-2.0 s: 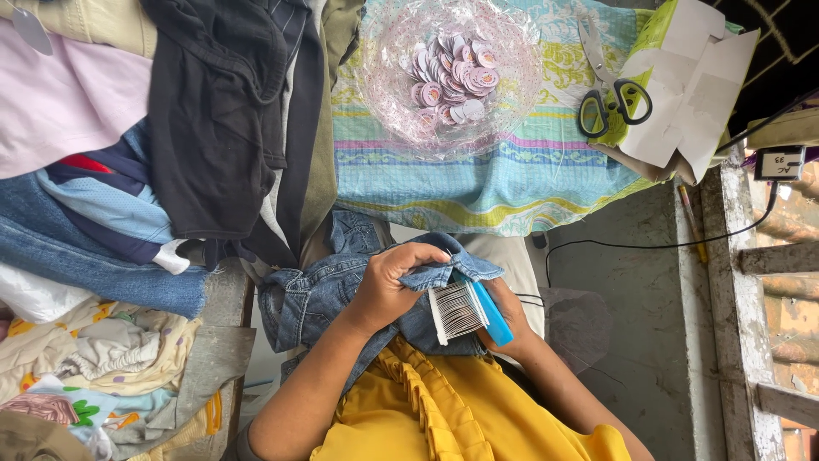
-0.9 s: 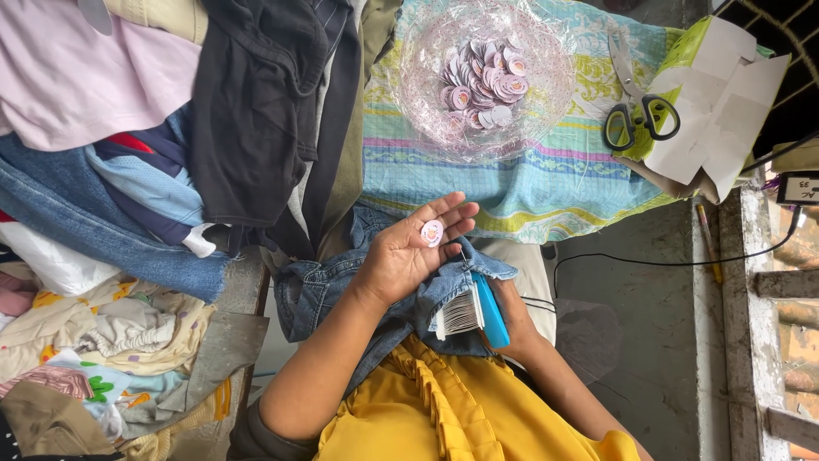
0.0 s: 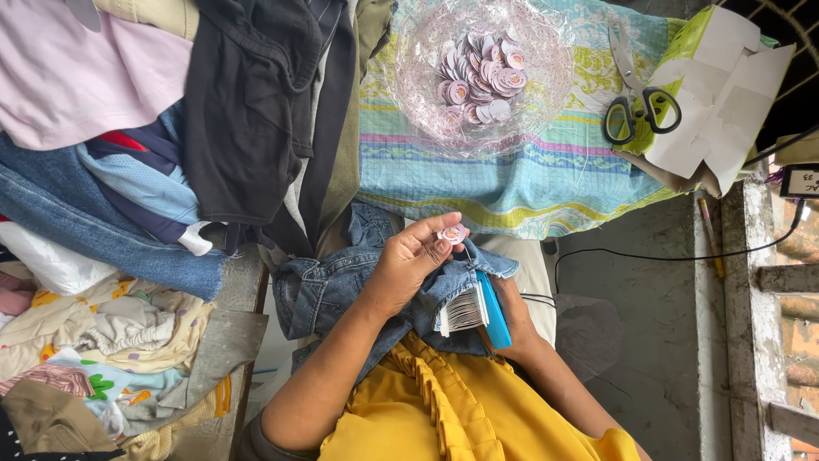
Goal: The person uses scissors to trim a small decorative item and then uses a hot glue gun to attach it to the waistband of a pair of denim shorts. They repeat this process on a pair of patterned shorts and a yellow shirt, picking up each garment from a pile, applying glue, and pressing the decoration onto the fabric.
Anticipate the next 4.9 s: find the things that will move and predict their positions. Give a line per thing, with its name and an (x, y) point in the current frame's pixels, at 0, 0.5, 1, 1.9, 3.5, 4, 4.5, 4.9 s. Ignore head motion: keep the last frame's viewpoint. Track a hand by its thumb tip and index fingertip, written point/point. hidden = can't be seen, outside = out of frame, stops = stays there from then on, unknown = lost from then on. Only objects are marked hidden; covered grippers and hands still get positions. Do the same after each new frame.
left hand: (452, 241)/(459, 215) (455, 248)/(457, 212) (449, 246)/(447, 209) (449, 239)/(457, 228) (437, 240)/(438, 252) (450, 246)/(444, 244) stops
right hand: (491, 315)/(494, 284) (489, 316)/(492, 286) (489, 313)/(492, 284) (493, 311)/(497, 282) (471, 305)/(476, 270) (473, 312)/(476, 275) stops

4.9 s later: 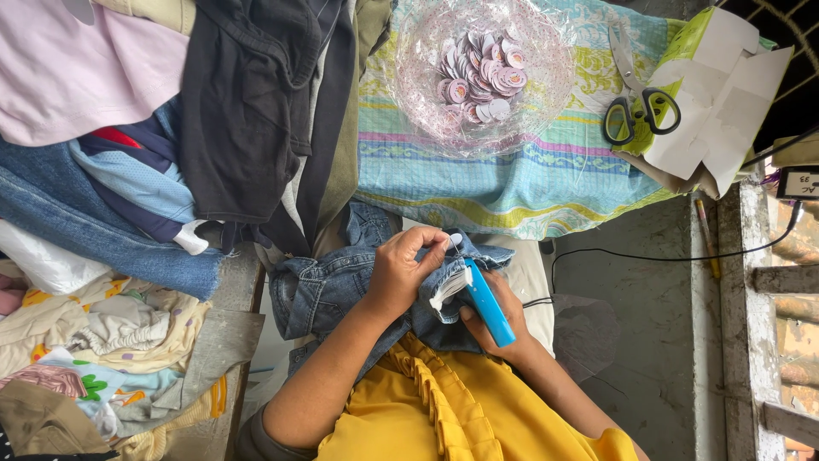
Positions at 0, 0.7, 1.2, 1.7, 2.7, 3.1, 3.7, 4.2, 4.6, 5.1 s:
blue denim garment: (361, 284) (366, 280) (365, 282) (367, 283) (367, 285) (365, 288) (374, 289) (383, 288) (350, 293) (384, 281)
blue tagging gun: (488, 306) (494, 302) (503, 282) (496, 290) (490, 283) (488, 281) (625, 193) (585, 87) (561, 135) (561, 135)
left hand: (448, 241)/(446, 241) (450, 239)/(450, 240) (449, 261)/(465, 233) (456, 262)/(460, 246) (442, 257)/(441, 239) (437, 250)/(435, 235) (426, 244)/(427, 225) (406, 240)/(420, 218) (384, 236)/(406, 223) (400, 318)/(353, 245)
right hand: (466, 310)/(471, 276) (465, 296)/(471, 274) (472, 288)/(468, 283) (464, 299)/(465, 291) (466, 300)/(461, 288) (467, 297)/(469, 276) (580, 221)/(598, 181) (562, 125)/(588, 95) (436, 308)/(457, 235) (455, 228)/(448, 231)

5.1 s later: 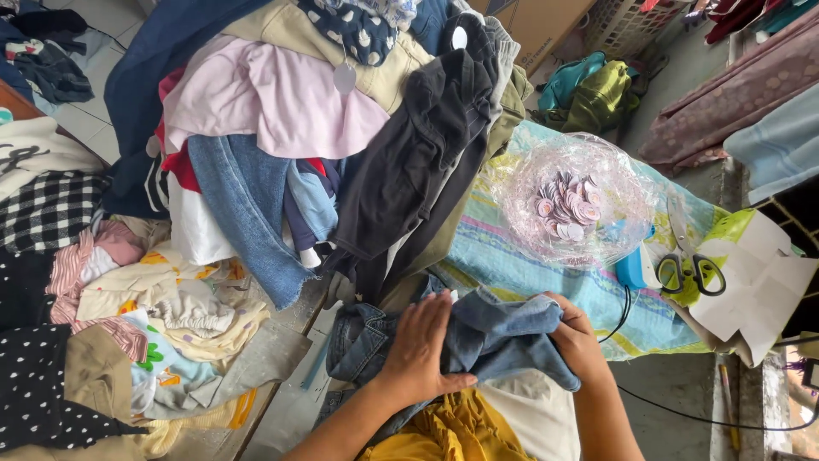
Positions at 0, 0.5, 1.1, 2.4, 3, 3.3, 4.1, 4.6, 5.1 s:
blue denim garment: (463, 338) (512, 189) (443, 126) (464, 126) stops
cream garment with yellow cheese print: (147, 282) (147, 282) (147, 282) (207, 277) outside outside (42, 318) outside (295, 270)
left hand: (476, 376)/(450, 299) (399, 275)/(359, 209) (407, 121)/(411, 83) (179, 284)/(144, 249) outside outside (194, 277)/(187, 260) (92, 279)/(94, 273) (298, 314)/(230, 241)
right hand: (533, 312)/(525, 313) (586, 87)/(597, 87) (476, 4)/outside (466, 128)/(475, 111) (462, 176)/(469, 160) (458, 182)/(463, 165) (467, 199)/(471, 183) (407, 208)/(404, 190) (307, 281)/(283, 264)

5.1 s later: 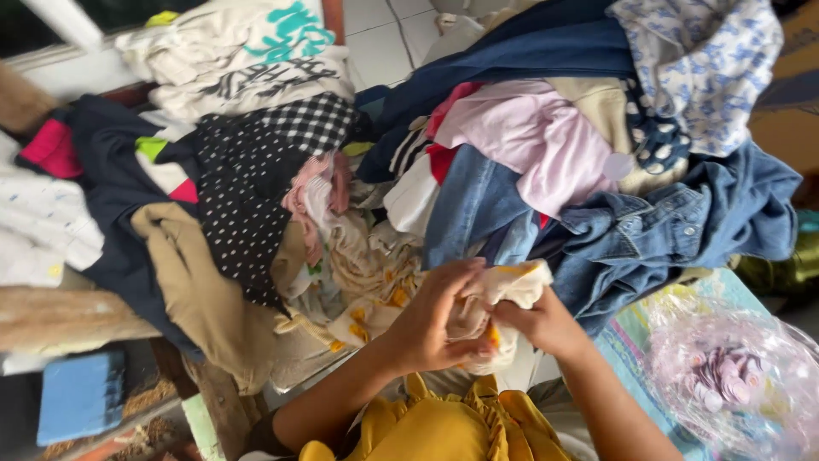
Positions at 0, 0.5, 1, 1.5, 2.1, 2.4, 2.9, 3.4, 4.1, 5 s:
cream garment with yellow cheese print: (493, 307) (685, 249) (622, 216) (564, 197) (498, 175) stops
grey and white striped shorts: (384, 243) (384, 243) (384, 243) (315, 186) (328, 194) (286, 213) (354, 333) outside outside outside
left hand: (498, 356)/(482, 273) (500, 289)/(513, 245) (577, 238)/(601, 211) (374, 226)/(370, 206) (332, 215)/(333, 197) (272, 233)/(282, 212) (349, 313)/(369, 252) (517, 335)/(542, 344) outside outside
right hand: (488, 315)/(479, 291) (802, 228)/(808, 151) (722, 162)/(722, 146) unknown

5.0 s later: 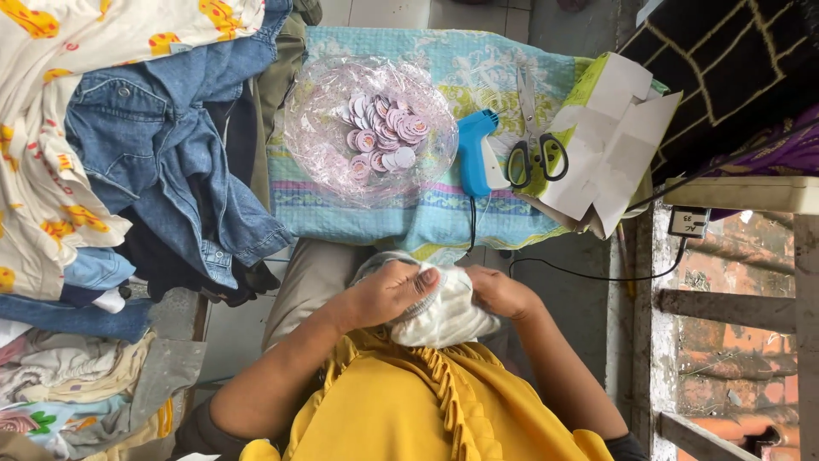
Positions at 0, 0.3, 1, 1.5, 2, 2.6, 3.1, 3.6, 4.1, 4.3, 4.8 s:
grey and white striped shorts: (435, 305) (420, 271) (397, 281) (321, 298) (339, 302) (349, 289) (308, 316) (339, 326) (303, 354) (316, 351) (352, 342)
left hand: (436, 268)/(412, 307) (451, 324)/(422, 329) (372, 334)/(374, 295) (272, 303)/(249, 275) (316, 350)/(308, 337) (326, 325)/(316, 301) (229, 288)/(225, 293) (266, 280)/(265, 279) (277, 309)/(287, 313) (308, 318)/(317, 320) (319, 330)/(331, 333)
right hand: (464, 277)/(467, 293) (449, 287)/(443, 240) (452, 269)/(468, 244) (407, 304)/(417, 284) (387, 337)/(400, 308) (402, 303)/(392, 292) (438, 291)/(412, 284) (437, 281)/(427, 268) (376, 324)/(371, 292) (337, 344)/(342, 305) (392, 306)/(403, 311)

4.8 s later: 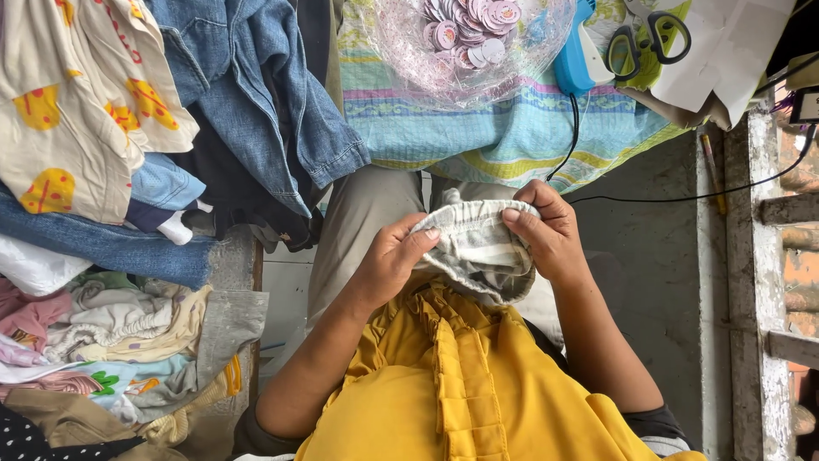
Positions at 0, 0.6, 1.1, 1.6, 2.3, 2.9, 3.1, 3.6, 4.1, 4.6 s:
blue tagging gun: (578, 55) (578, 55) (576, 31) (614, 233) (517, 292) (514, 290) (514, 284) (511, 288) (552, 282) (544, 274)
grey and white striped shorts: (480, 246) (488, 251) (497, 243) (492, 237) (498, 227) (504, 225) (505, 221) (506, 224) (508, 225) (496, 222)
left hand: (440, 235)/(451, 240) (464, 232)/(477, 240) (466, 229)/(480, 226) (459, 215)/(467, 211) (462, 212)/(473, 209) (475, 222)/(481, 210) (489, 241)/(498, 218) (491, 243)/(499, 234) (491, 233)/(501, 223) (500, 239)/(511, 229)
right hand: (509, 212)/(520, 217) (536, 164)/(544, 148) (544, 69)/(594, 17) (590, 256)/(568, 205) (499, 308)/(505, 256) (495, 306)/(506, 254) (498, 293)/(515, 247) (503, 278)/(518, 250) (508, 299)/(507, 280) (506, 282)/(497, 260)

